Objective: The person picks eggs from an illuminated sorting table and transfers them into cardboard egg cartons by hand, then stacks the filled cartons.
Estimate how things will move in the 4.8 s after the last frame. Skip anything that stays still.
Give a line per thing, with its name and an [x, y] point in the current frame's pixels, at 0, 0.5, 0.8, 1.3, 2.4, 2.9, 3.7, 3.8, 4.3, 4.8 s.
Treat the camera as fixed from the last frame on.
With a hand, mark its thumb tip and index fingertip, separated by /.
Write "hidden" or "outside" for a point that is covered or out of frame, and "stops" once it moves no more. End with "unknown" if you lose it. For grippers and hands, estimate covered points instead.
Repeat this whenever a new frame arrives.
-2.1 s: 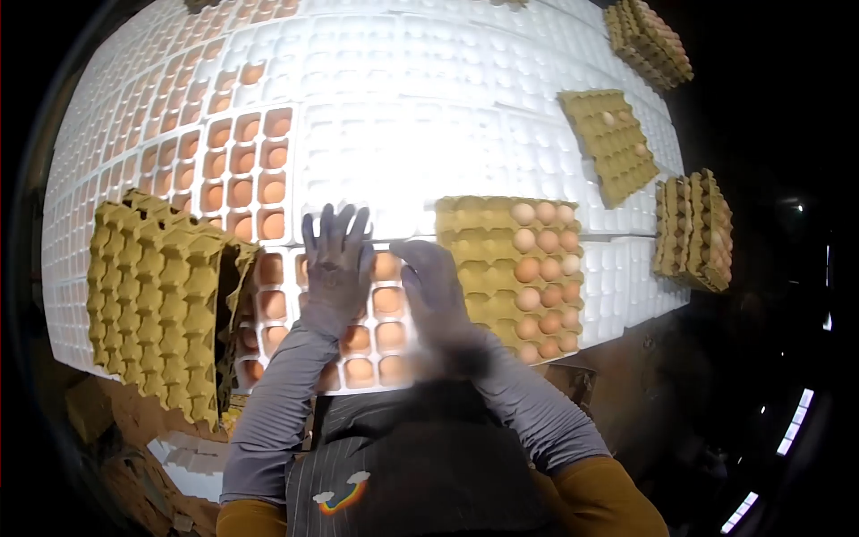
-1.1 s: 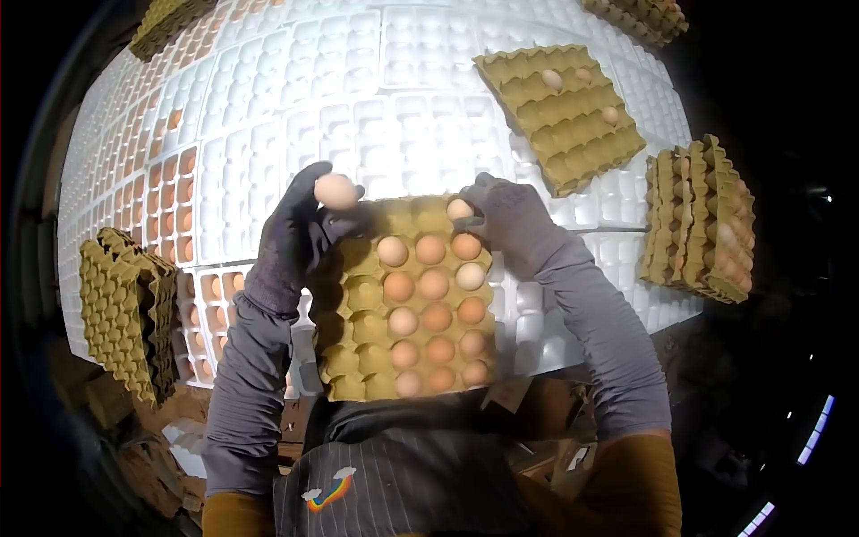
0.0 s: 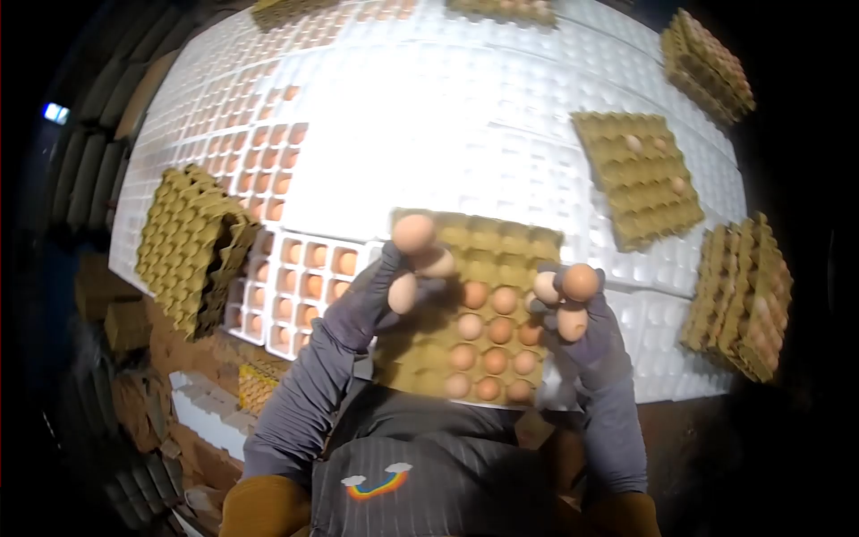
handful of brown eggs: [417, 260] [285, 210] [305, 192] [315, 200] [315, 200] [315, 200] hidden hidden hidden hidden
handful of brown eggs: [568, 295] [369, 208] [335, 212] [353, 206] [353, 206] [353, 206] [353, 206] [353, 206] [353, 206] hidden
handful of brown eggs: [471, 311] hidden hidden hidden [452, 334] [447, 361] [298, 136] [309, 136] [321, 139] hidden
handful of brown eggs: [530, 320] [530, 320] [530, 320] [530, 320] [571, 327] [573, 339] [347, 142] [337, 150] [367, 145] hidden
brown egg: hidden hidden hidden hidden [506, 335] [506, 335] hidden hidden hidden [525, 346]
left hand: [405, 246]/[434, 254] [288, 224]/[287, 204] [314, 191]/[317, 172] [347, 191]/[353, 169] [449, 347]/[472, 320] [463, 357]/[469, 349] [313, 143]/[310, 125] [324, 138]/[326, 122] [357, 119]/[356, 96] [370, 259]/[372, 229]
right hand: [564, 298]/[549, 280] [352, 219]/[362, 206] [316, 216]/[310, 204] [401, 265]/[400, 243] [556, 343]/[554, 314] [603, 326]/[562, 327] [336, 160]/[334, 149] [328, 167]/[324, 155] [454, 162]/[458, 132] [528, 364]/[546, 333]

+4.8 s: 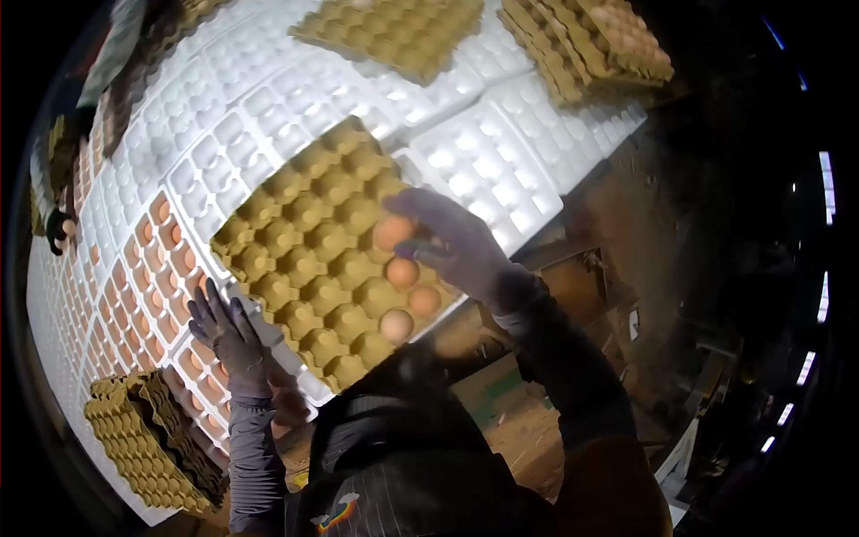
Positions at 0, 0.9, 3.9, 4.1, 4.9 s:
handful of brown eggs: [397, 325] hidden hidden hidden [92, 286]
handful of brown eggs: [412, 286] hidden hidden hidden [194, 288]
left hand: [232, 305]/[209, 282] [223, 272]/[207, 237] unknown
right hand: [409, 244]/[396, 201] [391, 250]/[390, 245] unknown

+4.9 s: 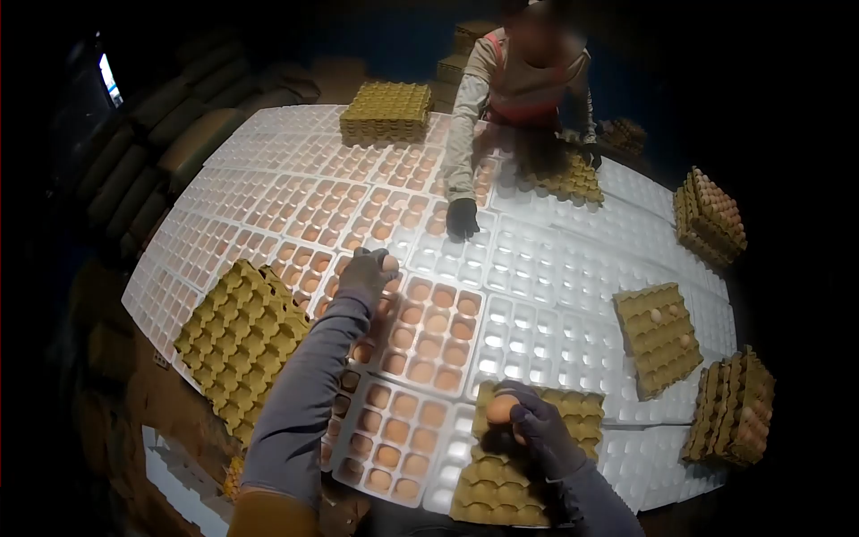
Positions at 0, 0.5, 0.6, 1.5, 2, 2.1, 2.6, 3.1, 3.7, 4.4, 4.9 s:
yellow cardboard egg tray: [528, 456] [528, 456] [528, 456] [528, 456] [528, 456] [539, 456] [295, 357] [245, 344] [262, 343] [257, 366] [257, 366]
handful of brown eggs: [387, 266] [398, 240] [390, 247] [390, 247] hidden hidden hidden hidden hidden hidden hidden
handful of brown eggs: [505, 412] [431, 251] [425, 252] [426, 252] [426, 252] [426, 252] hidden hidden hidden hidden hidden
left hand: [393, 275]/[385, 255] [409, 244]/[407, 228] [411, 254]/[405, 236] [414, 261]/[390, 236] [469, 444]/[449, 402] [484, 487]/[460, 448] [251, 447]/[217, 406] [223, 405]/[196, 379] [232, 406]/[235, 392] [276, 385]/[260, 362] [719, 392]/[708, 384]
right hand: [511, 407]/[500, 400] [424, 262]/[426, 245] [422, 250]/[424, 235] [439, 230]/[438, 206] [597, 468]/[612, 448] [584, 483]/[599, 463] [555, 494]/[567, 456] [461, 495]/[473, 459] [436, 500]/[451, 468] [576, 515]/[593, 485] [779, 426]/[774, 424]

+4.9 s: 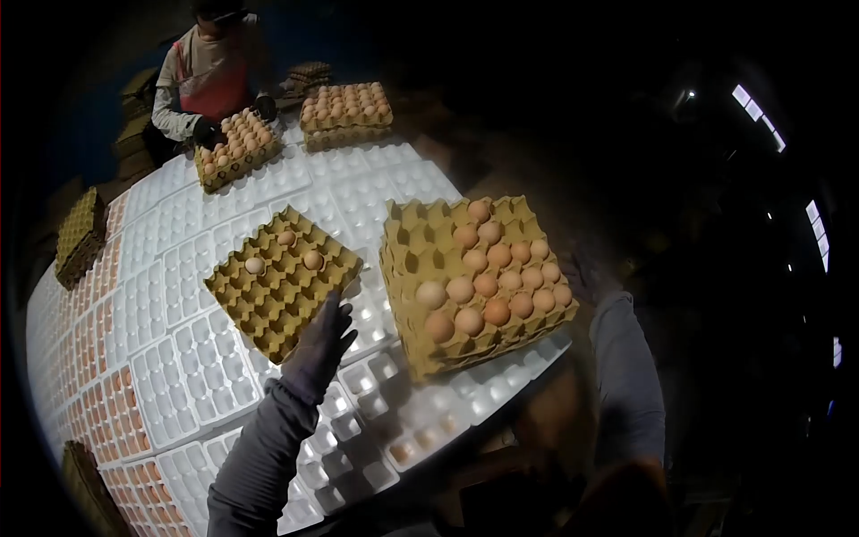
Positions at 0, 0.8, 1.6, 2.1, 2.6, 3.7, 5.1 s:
yellow cardboard egg tray: [481, 273] [418, 329] [272, 450] stops
stacked cardboard trays of eggs: [419, 342] [488, 408] [206, 455] stops
handful of brown eggs: [436, 310] [436, 310] [231, 516] [238, 527] [226, 437] [197, 531] [202, 512]
handful of brown eggs: [464, 305] [464, 305] [464, 305] [302, 502] [290, 367] [255, 513] hidden
handful of brown eggs: hidden hidden hidden hidden [286, 439] [286, 439] [252, 455]
handful of brown eggs: hidden hidden hidden hidden [318, 440] [318, 440] [287, 446]
left hand: [328, 307]/[334, 296] [336, 373]/[321, 339] [209, 506]/[199, 486] [216, 525]/[207, 507] [225, 472]/[220, 450] outside/[183, 524] [225, 464]/[224, 439]
right hand: [583, 244]/[573, 245] [531, 317]/[514, 311] [255, 494]/[243, 474] [264, 528]/[257, 507] [250, 408]/[247, 383] [223, 535]/[214, 520] [283, 456]/[268, 443]

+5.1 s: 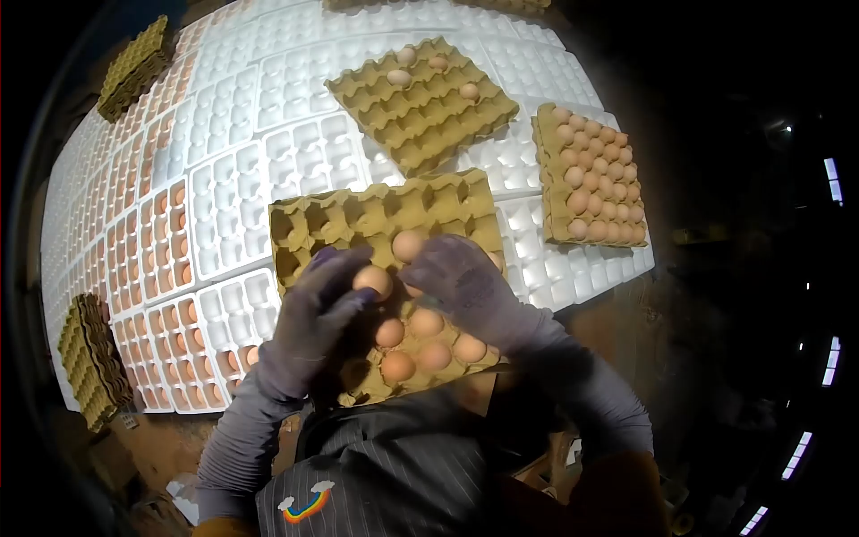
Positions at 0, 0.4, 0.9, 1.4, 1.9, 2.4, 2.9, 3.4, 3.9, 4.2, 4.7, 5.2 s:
handful of brown eggs: [372, 283] [401, 244] [428, 244] [249, 361] [226, 331] [226, 306] stops
handful of brown eggs: [427, 275] [484, 266] [494, 285] [394, 306] [267, 315] [260, 294] [265, 300] stops
handful of brown eggs: hidden hidden hidden hidden [351, 348] [351, 348] [351, 348] [375, 320] [397, 367] [421, 339] [244, 388] [172, 246]
handful of brown eggs: hidden hidden hidden hidden [408, 343] [408, 343] [408, 343] [467, 317] [511, 325] [559, 331] [409, 327] [237, 227]
left hand: [360, 288]/[367, 252] [411, 257]/[406, 223] [454, 278]/[458, 258] [200, 351]/[249, 335] [215, 343]/[206, 320] [223, 281]/[211, 253] [338, 347]/[343, 322] [366, 329]/[374, 293] [401, 378]/[389, 345] [427, 364]/[433, 344] [222, 375]/[257, 352] [193, 251]/[193, 235]
right hand: [430, 285]/[418, 265] [496, 281]/[489, 246] [511, 319]/[502, 286] [380, 305]/[364, 304] [254, 329]/[244, 316] [236, 292]/[230, 270] [424, 334]/[411, 308] [473, 325]/[476, 298] [513, 347]/[510, 322] [564, 314]/[536, 319] [420, 297]/[384, 292] [235, 247]/[238, 238]

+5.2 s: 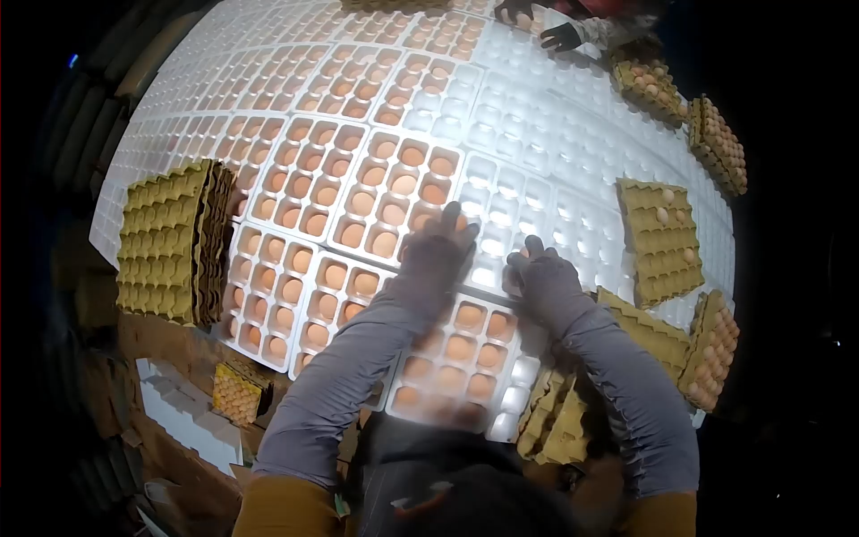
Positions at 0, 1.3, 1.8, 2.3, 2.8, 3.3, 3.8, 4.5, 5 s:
yellow cardboard egg tray: [638, 342] [638, 342] [605, 378] [647, 318] [188, 262] [158, 245] [203, 264] stops
handful of brown eggs: [454, 231] [648, 376] hidden hidden hidden hidden hidden hidden hidden
brown egg: hidden [638, 442] [500, 210] [491, 211] stops
handful of brown eggs: hidden hidden hidden hidden hidden hidden [603, 336] [601, 343] [588, 371]
handful of brown eggs: hidden hidden hidden hidden hidden hidden [623, 335] [656, 357] [661, 386]
left hand: [466, 251]/[471, 233] [645, 475]/[670, 445] [519, 233]/[516, 202] [499, 405]/[481, 342] [240, 368]/[180, 354] [164, 300]/[135, 313] [596, 326]/[612, 310] [599, 349]/[605, 322] [583, 377]/[591, 355]
right hand: [517, 280]/[517, 271] [664, 448]/[656, 434] [651, 412]/[665, 395] [681, 373]/[700, 347] [329, 346]/[325, 296] [462, 395]/[472, 351] [626, 332]/[632, 317] [650, 370]/[646, 345] [671, 383]/[651, 374]

